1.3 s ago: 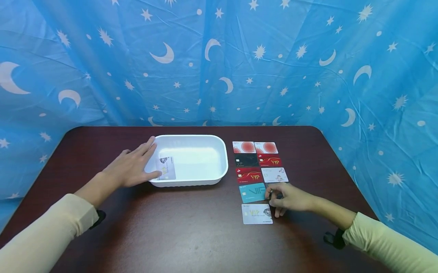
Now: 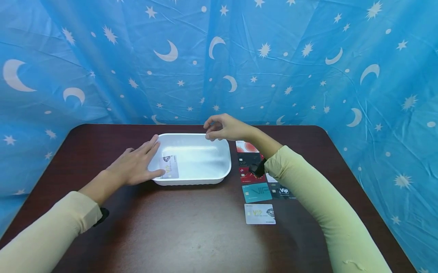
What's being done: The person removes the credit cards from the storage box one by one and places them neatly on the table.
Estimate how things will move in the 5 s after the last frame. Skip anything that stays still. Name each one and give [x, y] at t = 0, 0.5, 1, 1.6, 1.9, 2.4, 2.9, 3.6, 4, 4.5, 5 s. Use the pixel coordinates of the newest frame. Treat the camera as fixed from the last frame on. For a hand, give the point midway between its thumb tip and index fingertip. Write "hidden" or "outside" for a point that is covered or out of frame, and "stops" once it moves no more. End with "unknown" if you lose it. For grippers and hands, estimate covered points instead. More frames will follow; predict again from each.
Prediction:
white VIP card with diamond print: [169, 167] [169, 167] [169, 167] [169, 167] [170, 168] [171, 168] [172, 167] [172, 167] [176, 166] [188, 165] [202, 160]
right hand: [199, 134] [175, 146] [164, 152] [159, 159] [159, 160] [161, 161] [163, 159] [164, 157] [167, 158] [182, 158] [199, 152]

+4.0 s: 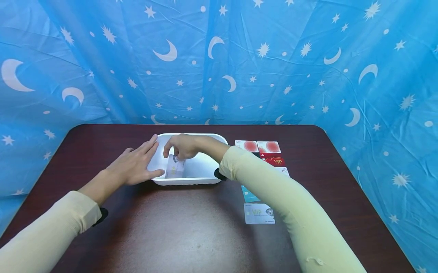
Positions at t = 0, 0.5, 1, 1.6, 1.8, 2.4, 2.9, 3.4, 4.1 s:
white VIP card with diamond print: [175, 166] [187, 165] [201, 160] [230, 163] [245, 169] [274, 188] [288, 199] [291, 206] [289, 209]
right hand: [166, 158] [181, 158] [198, 152] [232, 158] [247, 164] [277, 184] [291, 195] [294, 203] [291, 205]

